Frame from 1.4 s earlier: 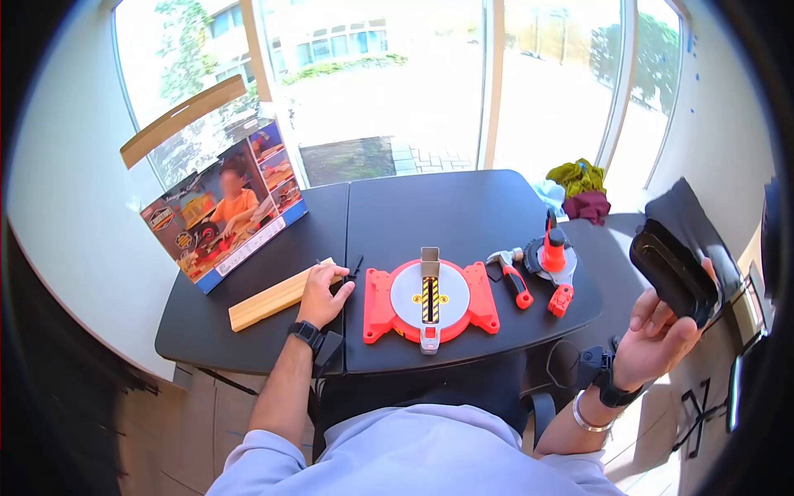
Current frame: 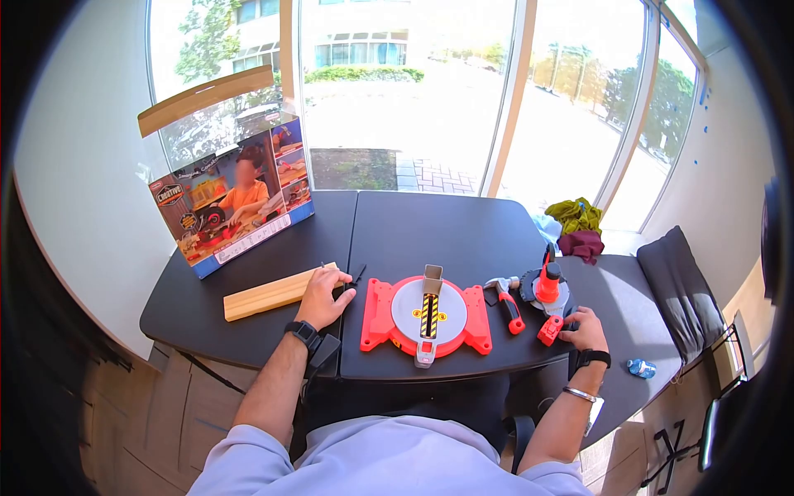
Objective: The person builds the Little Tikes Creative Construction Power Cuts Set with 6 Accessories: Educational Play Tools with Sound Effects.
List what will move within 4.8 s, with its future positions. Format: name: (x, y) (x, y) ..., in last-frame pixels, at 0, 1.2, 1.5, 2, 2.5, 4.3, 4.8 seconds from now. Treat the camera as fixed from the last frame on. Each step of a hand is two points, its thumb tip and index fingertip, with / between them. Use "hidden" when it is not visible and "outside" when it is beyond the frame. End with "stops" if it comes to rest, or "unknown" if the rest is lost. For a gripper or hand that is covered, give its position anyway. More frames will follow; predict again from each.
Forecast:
left hand: (352, 289)/(347, 279) (352, 290)/(348, 278) (353, 277)/(347, 261) (392, 306)/(388, 287) (394, 318)/(392, 300) (394, 329)/(389, 308) (394, 329)/(389, 309)
right hand: (561, 338)/(566, 317) (571, 281)/(573, 276) (557, 284)/(562, 278) (498, 295)/(505, 291) (439, 328)/(447, 319) (434, 336)/(443, 331) unknown

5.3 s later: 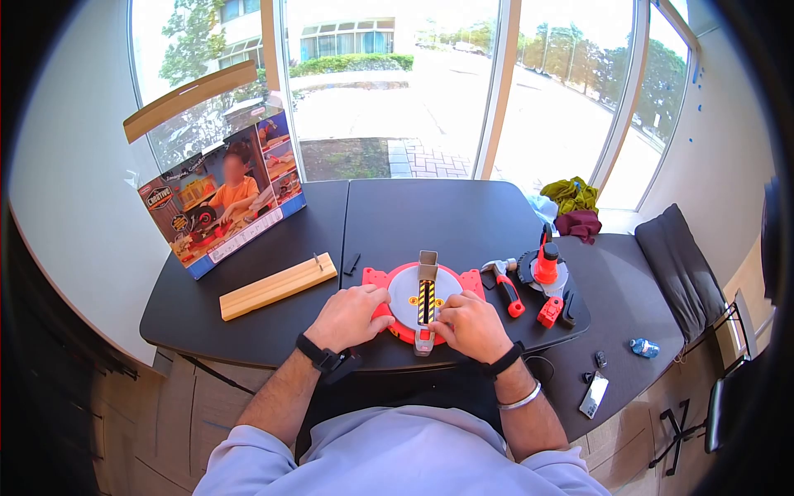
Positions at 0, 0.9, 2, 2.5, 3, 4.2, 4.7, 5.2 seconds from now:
small black plastic fence piece: (489, 286) (489, 286) (489, 286) (489, 286) (489, 286) (490, 288) (442, 300) (418, 298)
left hand: (390, 318)/(384, 299) (390, 319)/(384, 299) (390, 319)/(384, 299) (390, 320)/(384, 301) (393, 319)/(385, 303) (381, 297)/(377, 288) (415, 313)/(414, 295) (414, 316)/(409, 304)

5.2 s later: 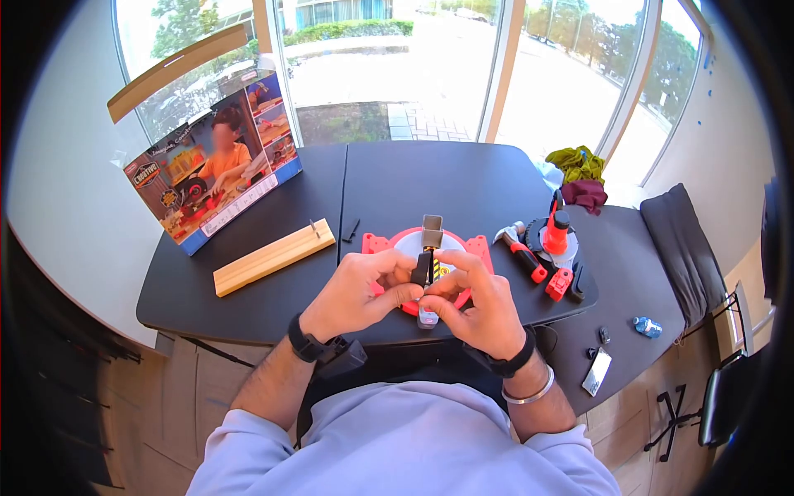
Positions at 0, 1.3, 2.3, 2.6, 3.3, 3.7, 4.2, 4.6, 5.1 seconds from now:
small black plastic fence piece: (423, 269) (392, 250) (397, 246) (396, 253) stops
small black plastic fence piece: (352, 231) (352, 231) (352, 231) (352, 231) (352, 231) (354, 230) (356, 229) (358, 228) (350, 208)
left hand: (418, 288)/(413, 276) (373, 252)/(378, 244) (374, 241)/(381, 237) (375, 248)/(380, 246) (372, 250)/(376, 251) (367, 249)/(376, 247) (368, 246)/(378, 240) (353, 236)/(352, 221) (338, 215)/(343, 196)
right hand: (426, 298)/(437, 253) (443, 278)/(446, 268) (443, 274)/(449, 267) (447, 281)/(453, 273) (444, 284)/(450, 273) stops

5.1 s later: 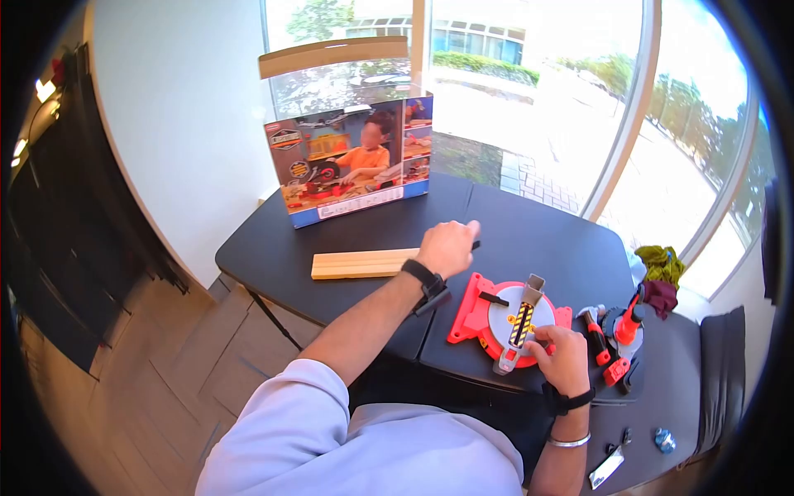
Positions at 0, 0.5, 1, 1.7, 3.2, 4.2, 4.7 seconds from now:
small black plastic fence piece: (475, 246) (525, 324) (534, 331) (539, 325) (554, 320) stops
left hand: (459, 247)/(468, 232) (528, 330)/(535, 320) (525, 331)/(526, 322) (515, 311)/(514, 303) (486, 312)/(491, 291) stops
right hand: (529, 342)/(536, 332) (518, 337)/(529, 326) (533, 336)/(540, 331) (539, 334)/(548, 329) (570, 318)/(567, 318) (618, 327)/(630, 326) (614, 352)/(634, 343)

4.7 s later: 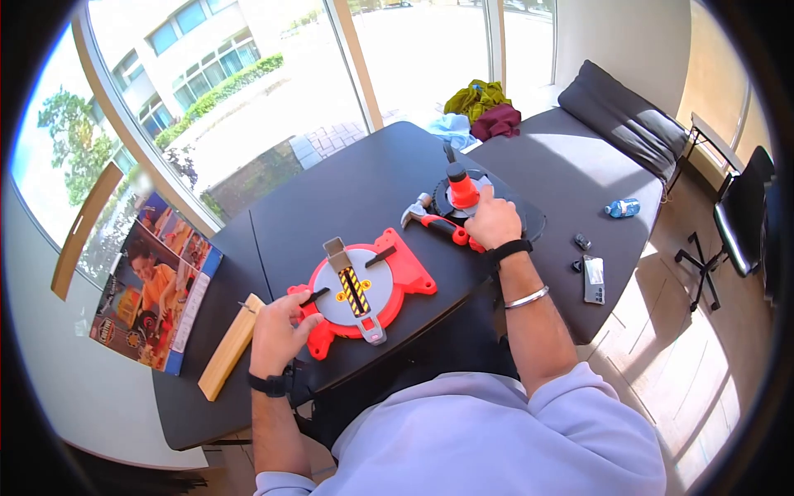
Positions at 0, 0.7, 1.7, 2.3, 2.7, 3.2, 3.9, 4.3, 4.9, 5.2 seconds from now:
red toy saw base with grey turntable: (354, 291) (354, 291) (354, 291) (354, 291) (354, 291) (357, 299) (333, 305) (354, 297) stops
small black plastic fence piece: (315, 296) (315, 296) hidden hidden hidden (330, 301) (342, 325) (367, 315) (373, 320) (373, 320)
small black plastic fence piece: (380, 257) (380, 257) (380, 257) (380, 257) (380, 257) (389, 254) (333, 254) (343, 244) hidden hidden
red and black toy saw head: (463, 192) (436, 147) (320, 244) (212, 300) (285, 286) (320, 245) (331, 274) (317, 274) (247, 297) (244, 293)
left hand: (320, 315)/(306, 290) (316, 319)/(303, 293) (341, 324)/(282, 196) (375, 324)/(318, 202) (334, 307)/(262, 214) (314, 310)/(305, 313) (295, 307)/(286, 298) (310, 312)/(299, 279) (299, 311)/(284, 274) (298, 307)/(286, 274)
right hand: (474, 217)/(487, 191) (458, 190)/(473, 156) (373, 296)/(349, 243) (381, 267)/(357, 230) (415, 233)/(397, 234) (409, 202)/(398, 193) (392, 217)/(390, 204) (370, 203)/(360, 193) (325, 194)/(307, 195) (311, 195)/(295, 194)

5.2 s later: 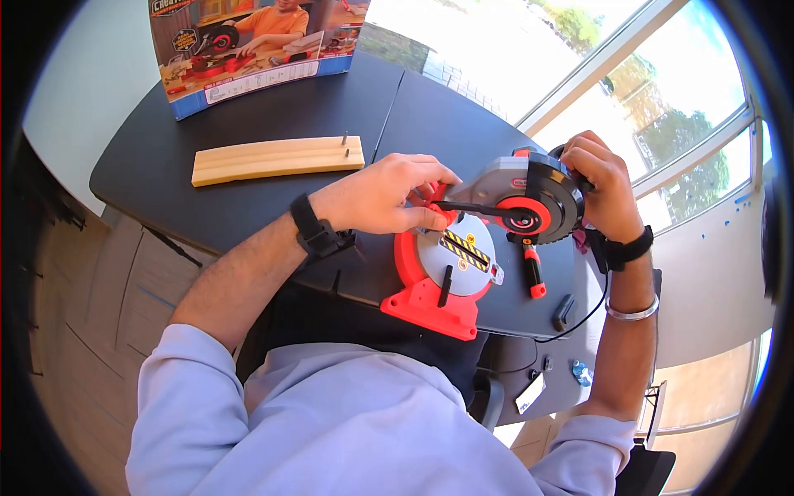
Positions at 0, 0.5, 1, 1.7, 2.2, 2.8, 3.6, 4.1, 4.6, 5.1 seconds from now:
red and black toy saw head: (526, 202) (516, 200) (511, 196) (506, 192) (503, 200) (500, 208) (495, 212) (494, 208) (513, 206) (501, 201)
left hand: (442, 221)/(456, 182) (435, 228)/(441, 190) (430, 227)/(433, 187) (439, 230)/(425, 195) (439, 227)/(420, 198) (445, 227)/(430, 200) (443, 229)/(429, 196) (446, 234)/(426, 198) (442, 232)/(435, 196) (423, 244)/(444, 209)
right hand: (563, 176)/(570, 169) (571, 164)/(566, 135) (544, 180)/(554, 155) (495, 176)/(543, 172) (507, 187)/(552, 196) (500, 189)/(545, 196) (494, 189)/(538, 202) (496, 187)/(540, 190) (508, 207)/(567, 190) (415, 316)/(446, 279)

